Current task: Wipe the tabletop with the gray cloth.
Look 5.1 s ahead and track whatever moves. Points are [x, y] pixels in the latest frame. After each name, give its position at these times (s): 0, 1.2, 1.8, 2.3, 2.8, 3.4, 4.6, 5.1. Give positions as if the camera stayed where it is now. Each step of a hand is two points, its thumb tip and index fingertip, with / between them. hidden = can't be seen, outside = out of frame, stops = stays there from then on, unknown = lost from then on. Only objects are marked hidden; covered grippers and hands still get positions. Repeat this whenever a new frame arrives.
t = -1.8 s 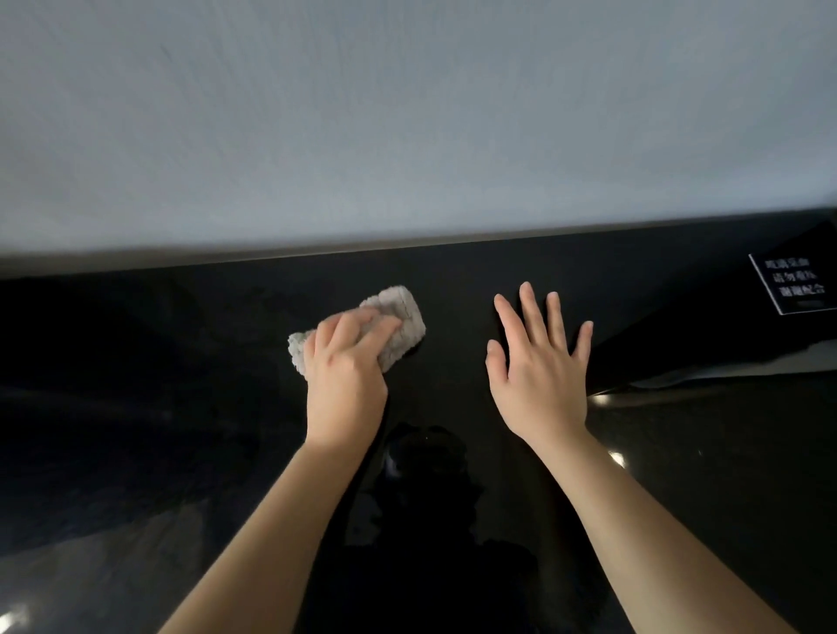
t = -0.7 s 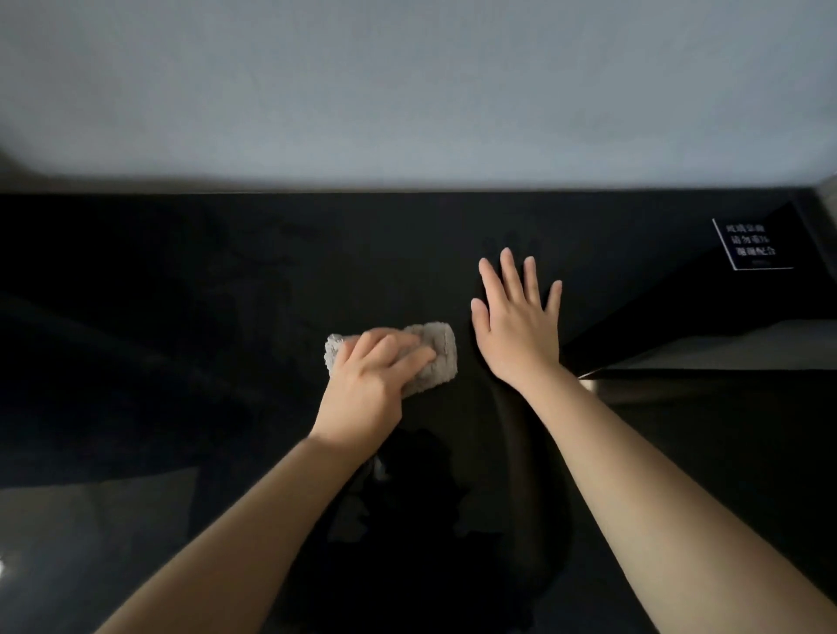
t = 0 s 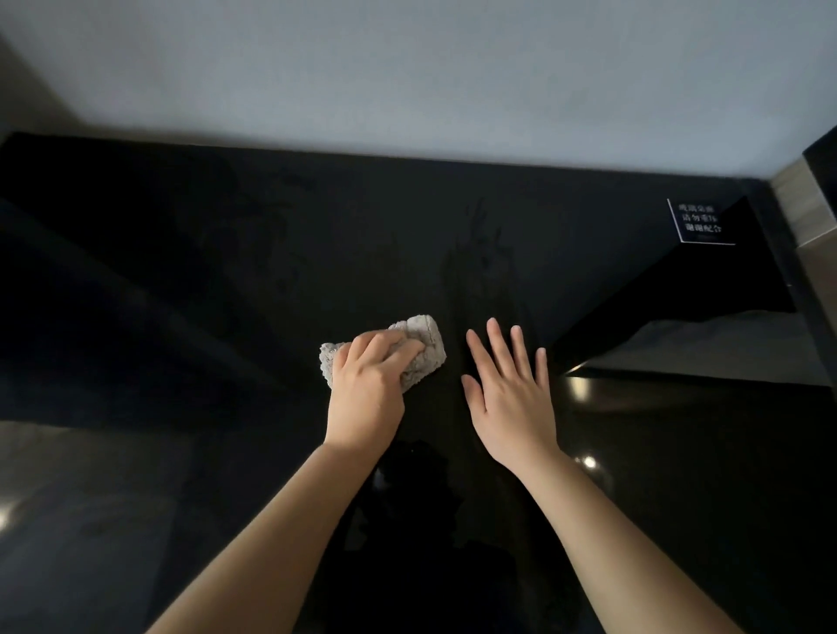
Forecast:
gray cloth: [387, 353] [409, 327] [451, 202] [471, 298] [466, 394] [444, 378] [494, 361] [433, 422]
left hand: [392, 369]/[413, 349] [415, 336]/[434, 318] [456, 214]/[475, 192] [472, 313]/[500, 299] [466, 413]/[490, 374] [418, 410]/[382, 358] [417, 380]/[398, 330] [296, 480]/[291, 425]
right hand: [468, 376]/[474, 336] [505, 364]/[513, 323] [534, 287]/[546, 259] [541, 301]/[542, 268] [537, 381]/[520, 355] [457, 403]/[449, 360] [499, 391]/[494, 340] [444, 455]/[432, 400]

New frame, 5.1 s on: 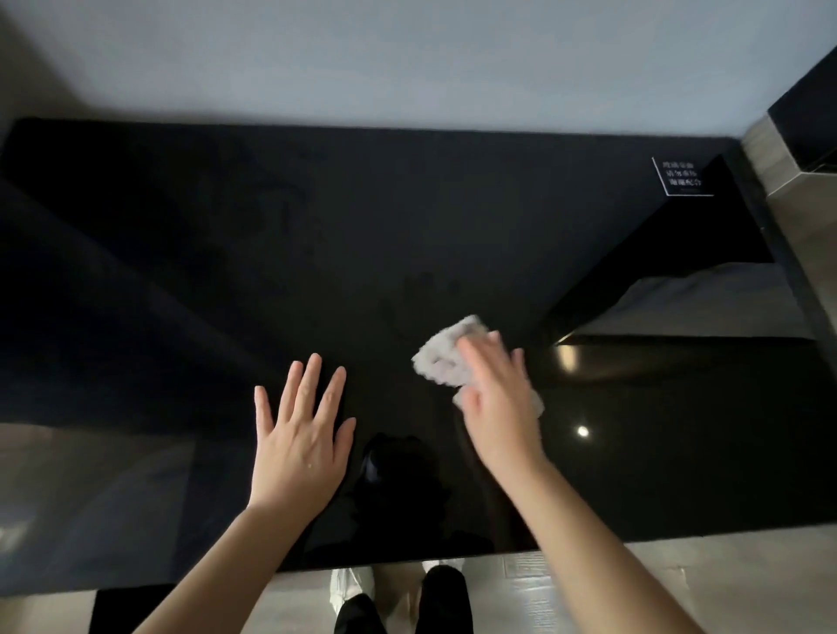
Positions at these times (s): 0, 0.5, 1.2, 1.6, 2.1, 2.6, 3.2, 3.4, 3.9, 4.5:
gray cloth: [464, 362] [416, 372] [471, 445] [537, 462] [459, 463] [379, 473] [287, 485] [296, 481] [277, 433] [300, 329]
left hand: [348, 420]/[335, 375] [345, 422]/[336, 376] [342, 419]/[336, 376] [307, 446]/[302, 402] [269, 465]/[262, 420] [241, 470]/[245, 424] [254, 473]/[263, 464] [317, 497]/[296, 461] [297, 441]/[309, 416] [324, 336]/[329, 321]
right hand: [476, 391]/[463, 343] [436, 391]/[407, 353] [470, 473]/[468, 422] [537, 497]/[548, 443] [467, 493]/[469, 438] [398, 496]/[379, 450] [316, 495]/[306, 443] [353, 499]/[326, 455] [393, 423]/[383, 385] [380, 397]/[388, 356]

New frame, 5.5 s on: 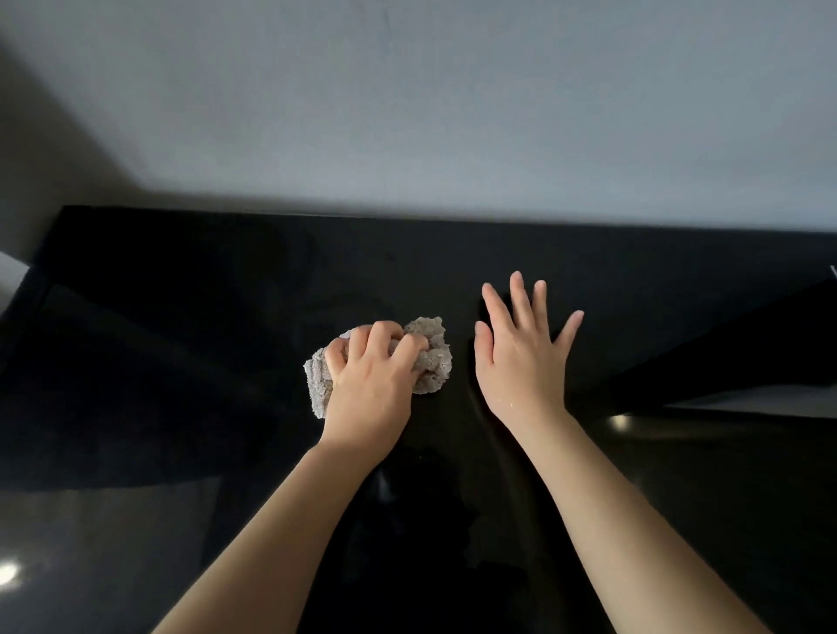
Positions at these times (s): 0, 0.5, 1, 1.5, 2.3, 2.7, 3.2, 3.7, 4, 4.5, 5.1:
gray cloth: [381, 362] [393, 269] [361, 236] [335, 236] [290, 234] [281, 244] [301, 292] [281, 321] [263, 320] [269, 387] [251, 439]
left hand: [401, 364]/[410, 348] [421, 264]/[423, 253] [371, 237]/[356, 224] [344, 230]/[331, 210] [303, 247]/[314, 203] [292, 265]/[314, 220] [302, 304]/[339, 278] [278, 332]/[322, 315] [264, 325]/[307, 305] [271, 399]/[316, 378] [253, 453]/[303, 431]
right hand: [481, 324]/[489, 286] [469, 304]/[478, 269] [468, 304]/[478, 269] [469, 304]/[478, 271] [391, 261]/[406, 229] [394, 260]/[408, 229] [398, 262]/[409, 228] [393, 274]/[406, 238] [377, 313]/[397, 271] [362, 367]/[385, 324] [357, 398]/[382, 350]

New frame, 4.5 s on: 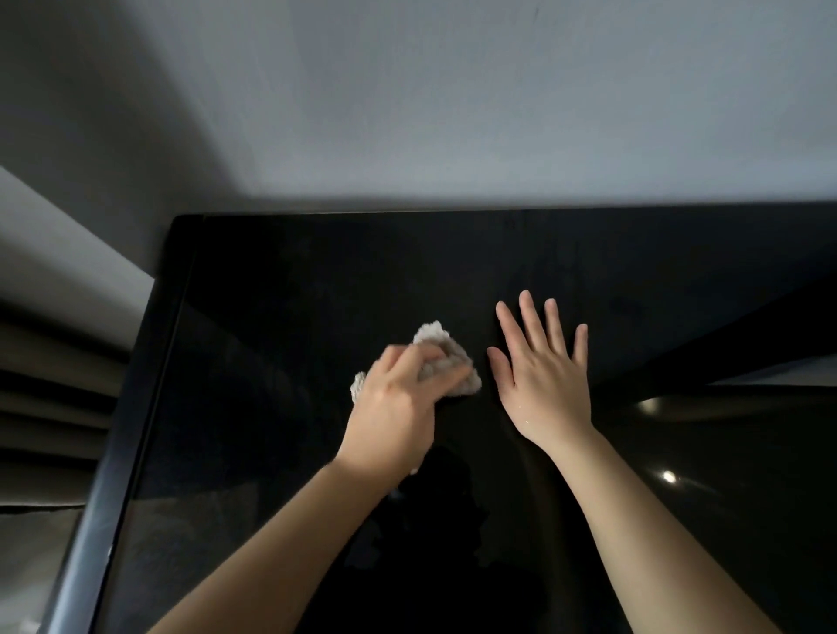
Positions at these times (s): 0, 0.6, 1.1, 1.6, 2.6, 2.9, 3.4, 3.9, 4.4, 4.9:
gray cloth: [420, 374] [414, 423] [427, 466] [441, 477] [503, 576] [544, 467] [526, 347] [506, 603] [542, 597] outside
left hand: [426, 384]/[462, 362] [421, 435]/[459, 413] [439, 483]/[481, 454] [450, 492]/[485, 462] outside/[486, 572] [476, 510]/[460, 446] [476, 460]/[458, 394] outside/[411, 529] outside/[420, 616] outside
right hand: [493, 351]/[504, 310] [497, 380]/[506, 334] [515, 449]/[516, 393] [538, 505]/[533, 446] [511, 586]/[500, 519] [545, 490]/[521, 440] [539, 357]/[514, 318] [525, 619]/[470, 586] [569, 627]/[521, 563] outside

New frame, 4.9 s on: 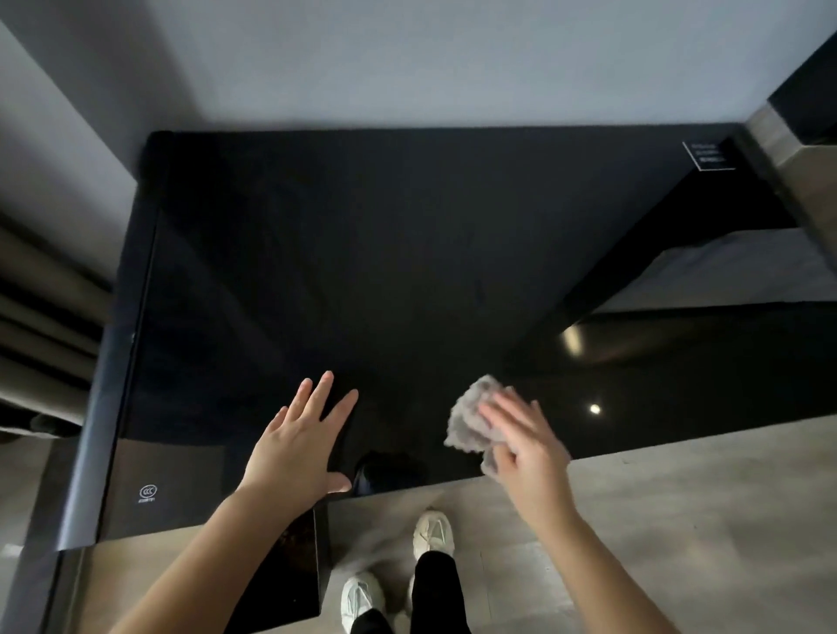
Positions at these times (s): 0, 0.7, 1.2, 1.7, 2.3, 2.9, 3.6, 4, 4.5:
gray cloth: [490, 422] [424, 422] [366, 436] [334, 282] [303, 139] [278, 151] [246, 151] [257, 162] [244, 178]
left hand: [357, 473]/[355, 377] [323, 480]/[312, 395] [395, 452]/[370, 389] [332, 305]/[334, 254] [306, 165]/[312, 113] [297, 146]/[287, 124] [257, 157]/[253, 139] [270, 169]/[268, 145] [256, 187]/[254, 159]
right hand: [505, 439]/[487, 399] [418, 440]/[424, 393] [429, 418]/[425, 383] [413, 301]/[409, 265] [367, 160]/[361, 136] [330, 150]/[333, 127] [330, 146]/[334, 135] [330, 145]/[333, 127] [323, 170]/[331, 163]

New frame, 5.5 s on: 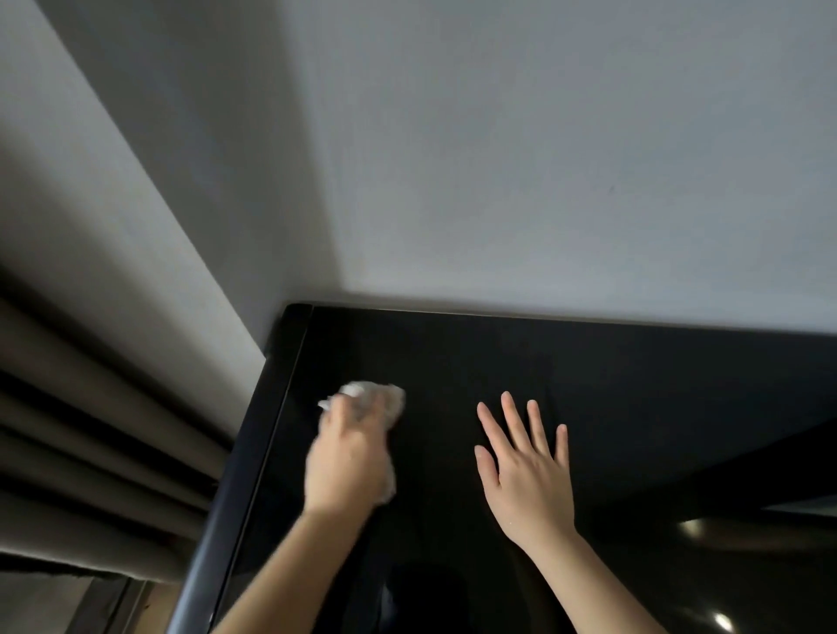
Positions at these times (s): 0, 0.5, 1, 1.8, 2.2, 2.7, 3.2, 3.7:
gray cloth: [361, 425] [373, 455] [409, 515] [444, 612] [415, 622] outside outside outside
left hand: [376, 448]/[389, 394] [384, 471]/[400, 424] [424, 565]/[437, 491] outside/[476, 576] outside/[444, 590] outside outside outside
right hand: [481, 447]/[484, 411] [484, 458]/[492, 421] [492, 502]/[501, 457] [536, 605]/[535, 551] outside/[542, 568] outside/[548, 561] outside/[558, 594] outside

